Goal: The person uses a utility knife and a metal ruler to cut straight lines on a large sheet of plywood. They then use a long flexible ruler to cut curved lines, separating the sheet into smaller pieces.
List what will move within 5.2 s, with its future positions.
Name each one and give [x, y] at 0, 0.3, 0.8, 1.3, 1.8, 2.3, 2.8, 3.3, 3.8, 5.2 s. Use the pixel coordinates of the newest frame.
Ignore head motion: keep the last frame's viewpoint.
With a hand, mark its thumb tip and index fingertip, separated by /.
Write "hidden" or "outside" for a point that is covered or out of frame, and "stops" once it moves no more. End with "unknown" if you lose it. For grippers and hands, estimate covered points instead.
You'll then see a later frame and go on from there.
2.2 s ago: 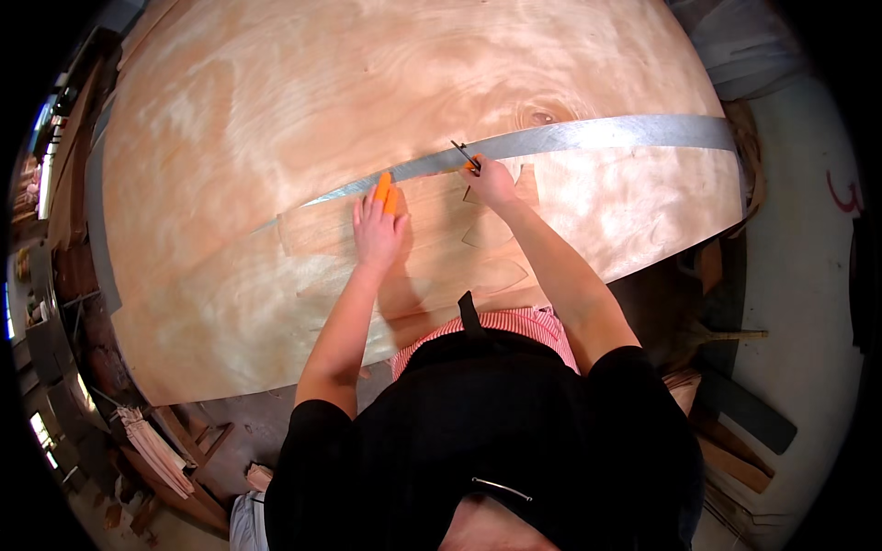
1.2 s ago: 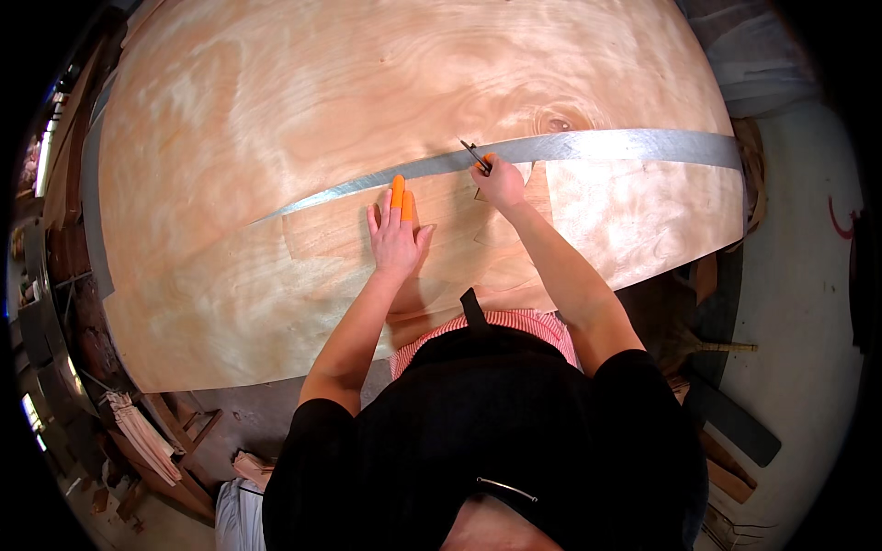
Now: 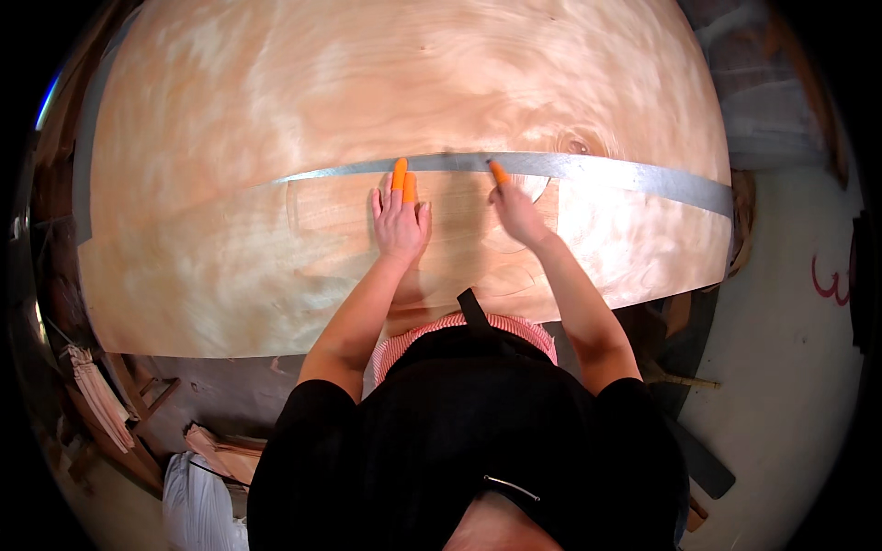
black utility knife: [496, 172] [431, 184] [439, 195] [497, 178] [492, 189] [496, 200] [476, 220] [509, 271] [486, 260] [480, 246]
veneer scrap with leaf-shaped cutouts: [438, 234] [438, 234] [438, 234] [438, 234] [438, 234] [438, 234] [440, 234] [359, 220] [230, 156] [230, 156]
left hand: [425, 206]/[408, 177] [421, 203]/[403, 176] [425, 205]/[421, 175] [428, 205]/[424, 177] [425, 204]/[422, 176] [427, 204]/[424, 176] [428, 206]/[422, 175] [263, 210]/[265, 202] [204, 258]/[192, 250] unknown
right hand: [497, 193]/[494, 182] [445, 207]/[439, 176] [460, 224]/[446, 191] [537, 177]/[518, 176] [513, 212]/[508, 203] [506, 217]/[512, 186] [494, 229]/[490, 217] [496, 264]/[500, 235] [503, 263]/[485, 249] [500, 259]/[489, 234]

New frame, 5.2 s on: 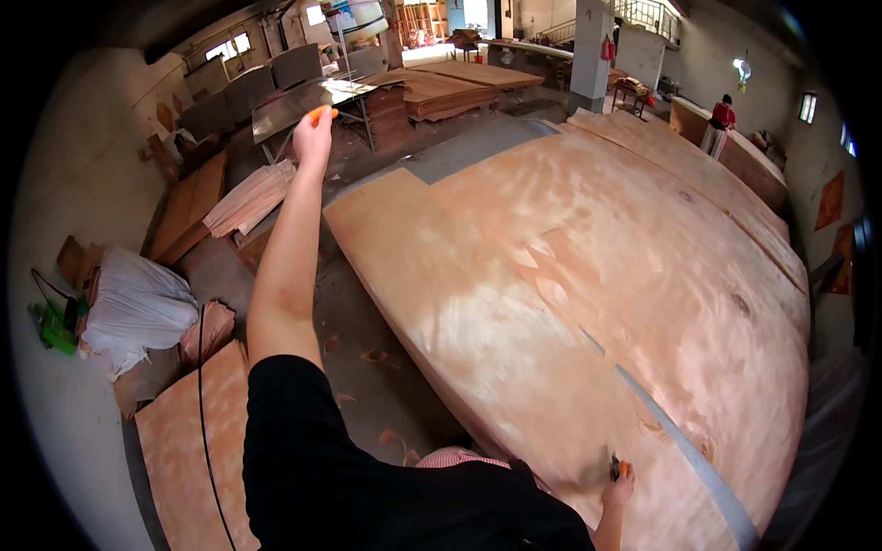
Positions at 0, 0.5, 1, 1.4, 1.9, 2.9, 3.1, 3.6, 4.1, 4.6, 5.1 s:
black utility knife: [615, 468] [618, 470] [617, 468] [615, 472] [610, 470] [605, 467] [605, 466] [608, 475] [608, 476] [646, 462] [662, 453]
white paper tape strip: hidden hidden [343, 78] [321, 123] [352, 181] [447, 348] [464, 373] [584, 348] [606, 365] [639, 426] [651, 437]
left hand: [328, 108]/[328, 110] [331, 57]/[329, 61] [337, 49]/[342, 49] [290, 104]/[294, 101] [287, 161]/[289, 169] [446, 337]/[452, 339] [465, 351]/[472, 351] [587, 342]/[590, 344] [608, 363]/[609, 362] [640, 426]/[644, 423] [662, 425]/[665, 427]
right hand: [618, 483]/[625, 465] [614, 481]/[627, 468] [613, 479]/[626, 467] [611, 482]/[623, 468] [610, 485]/[621, 468] [609, 480]/[616, 464] [610, 479]/[616, 463] [613, 488]/[617, 470] [613, 487]/[616, 469] [639, 459]/[639, 450] [651, 450]/[649, 444]

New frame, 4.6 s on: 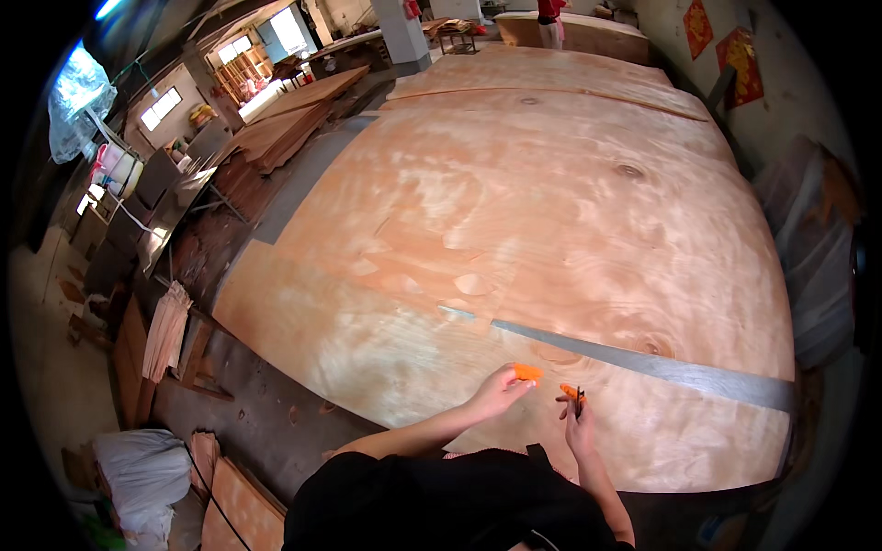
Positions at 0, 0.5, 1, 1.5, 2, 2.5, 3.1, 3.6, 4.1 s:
black utility knife: [579, 402] [587, 391] [591, 385] [592, 386] [592, 392] [596, 395] [597, 400] [598, 405] [604, 412]
white paper tape strip: [531, 383] [557, 385] [563, 384] [566, 384] [566, 390] [576, 392] [580, 395] [583, 398] [589, 401]
left hand: [530, 383]/[537, 376] [553, 373]/[565, 369] [550, 370]/[567, 361] [551, 383]/[563, 368] [542, 368]/[537, 341] [543, 375]/[542, 352] [543, 380]/[544, 360] [540, 384]/[542, 363] [533, 377]/[531, 354]

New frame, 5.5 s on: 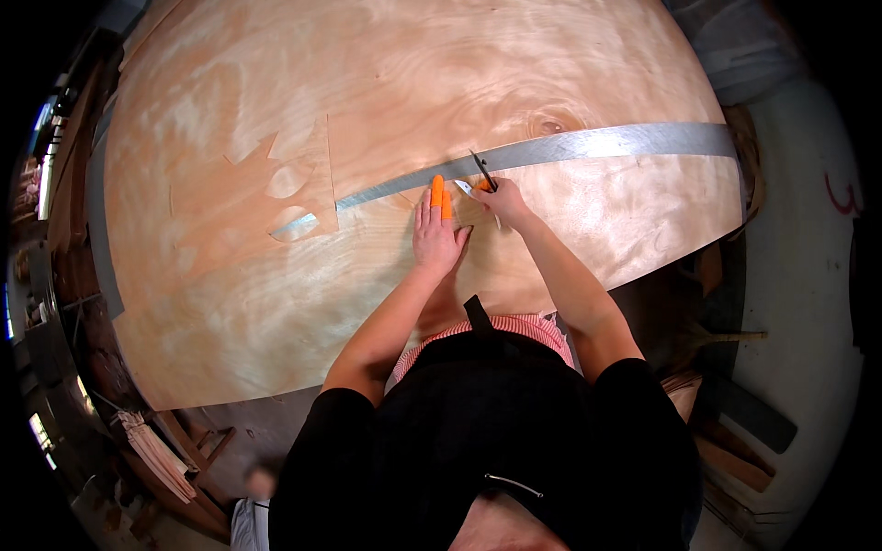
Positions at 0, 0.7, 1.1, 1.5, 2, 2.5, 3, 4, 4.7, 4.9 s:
black utility knife: [485, 174] [500, 186] [503, 198] [552, 206] [477, 205] [459, 205] [483, 193] [477, 207] [501, 254] [498, 262]
white paper tape strip: [464, 187] [475, 197] [486, 205] [523, 209] [447, 207] [445, 220] [467, 207] [431, 212] stops
left hand: [468, 228]/[445, 191] [475, 228]/[464, 194] [476, 232]/[470, 195] [444, 223]/[433, 190] [433, 239]/[419, 203] [437, 243]/[434, 210] [432, 240]/[423, 208] [430, 249]/[426, 217] [271, 220]/[265, 207] [266, 222]/[265, 216]
right hand: [473, 192]/[481, 197] [485, 206]/[489, 211] [502, 213]/[505, 214] [538, 218]/[535, 222] [462, 219]/[464, 222] [450, 224]/[457, 227] [476, 208]/[480, 210] [470, 219]/[471, 218] [515, 257]/[503, 243] [512, 263]/[499, 246]

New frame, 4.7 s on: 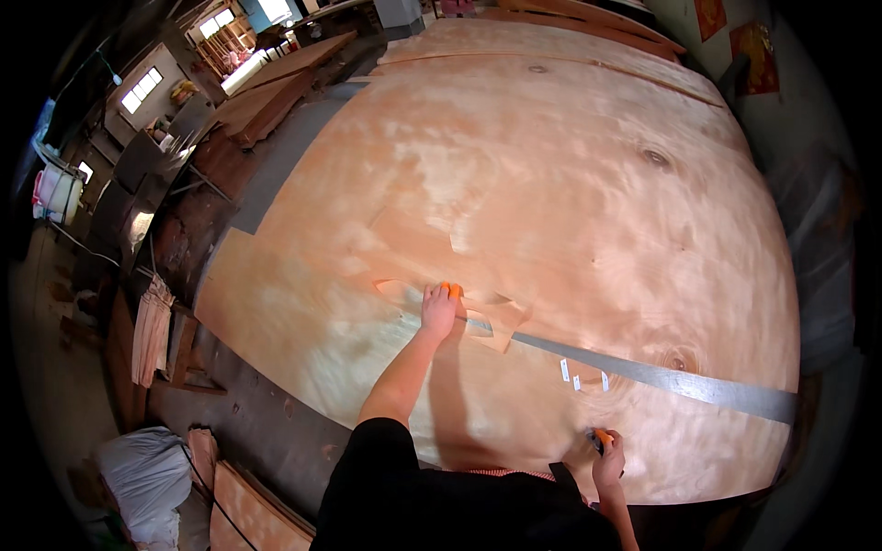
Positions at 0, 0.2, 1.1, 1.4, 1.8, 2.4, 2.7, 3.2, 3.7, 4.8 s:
black utility knife: [597, 441] [590, 445] [586, 448] [567, 432] [452, 409] [290, 343] [261, 315] [257, 303] [252, 311] [232, 308]
veneer scrap with leaf-shaped cutouts: [448, 289] [443, 282] [378, 506] [355, 507] [300, 512] [228, 471] [191, 434] [161, 353] [159, 290] [228, 203]
left hand: [452, 302]/[454, 289] [452, 301]/[453, 297] [379, 522]/[376, 515] [347, 526]/[341, 522] [313, 534]/[310, 533] [245, 491]/[244, 498] [202, 450]/[205, 457] [165, 367]/[166, 367] [161, 303]/[162, 303] [233, 194]/[236, 193]
right hand: [605, 448]/[603, 433] [600, 451]/[599, 434] [595, 448]/[597, 428] [578, 437]/[579, 417] [458, 411]/[465, 388] [299, 346]/[298, 333] [267, 319]/[265, 306] [259, 309]/[260, 291] [253, 318]/[255, 300] [229, 311]/[237, 309]

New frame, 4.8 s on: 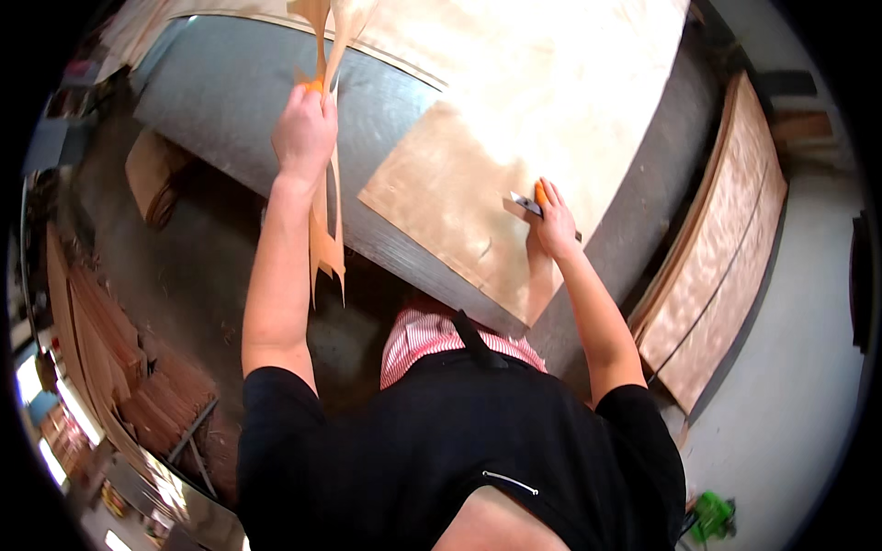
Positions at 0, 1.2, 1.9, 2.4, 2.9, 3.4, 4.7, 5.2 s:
black utility knife: [532, 208] [521, 201] [512, 188] [582, 326] [576, 380] [618, 393] [650, 378] [644, 318]
veneer scrap with leaf-shaped cutouts: [328, 145] [395, 153] [402, 150] stops
long thin black rod: [640, 367] [640, 367] [640, 367] [640, 367] [640, 367] [666, 320] [675, 216] [656, 164]
left hand: [331, 97]/[321, 101] [400, 224]/[385, 195] [488, 291]/[493, 252] [476, 275]/[482, 233] [458, 268]/[450, 224] [493, 236]/[458, 240] [497, 259]/[459, 242] [517, 270]/[478, 242]
right hand: [538, 213]/[541, 189] [533, 203]/[535, 182] [503, 198]/[514, 181] [576, 333]/[582, 318] [574, 385]/[573, 379] [609, 398]/[612, 399] [644, 376]/[638, 379] [638, 318]/[628, 318]

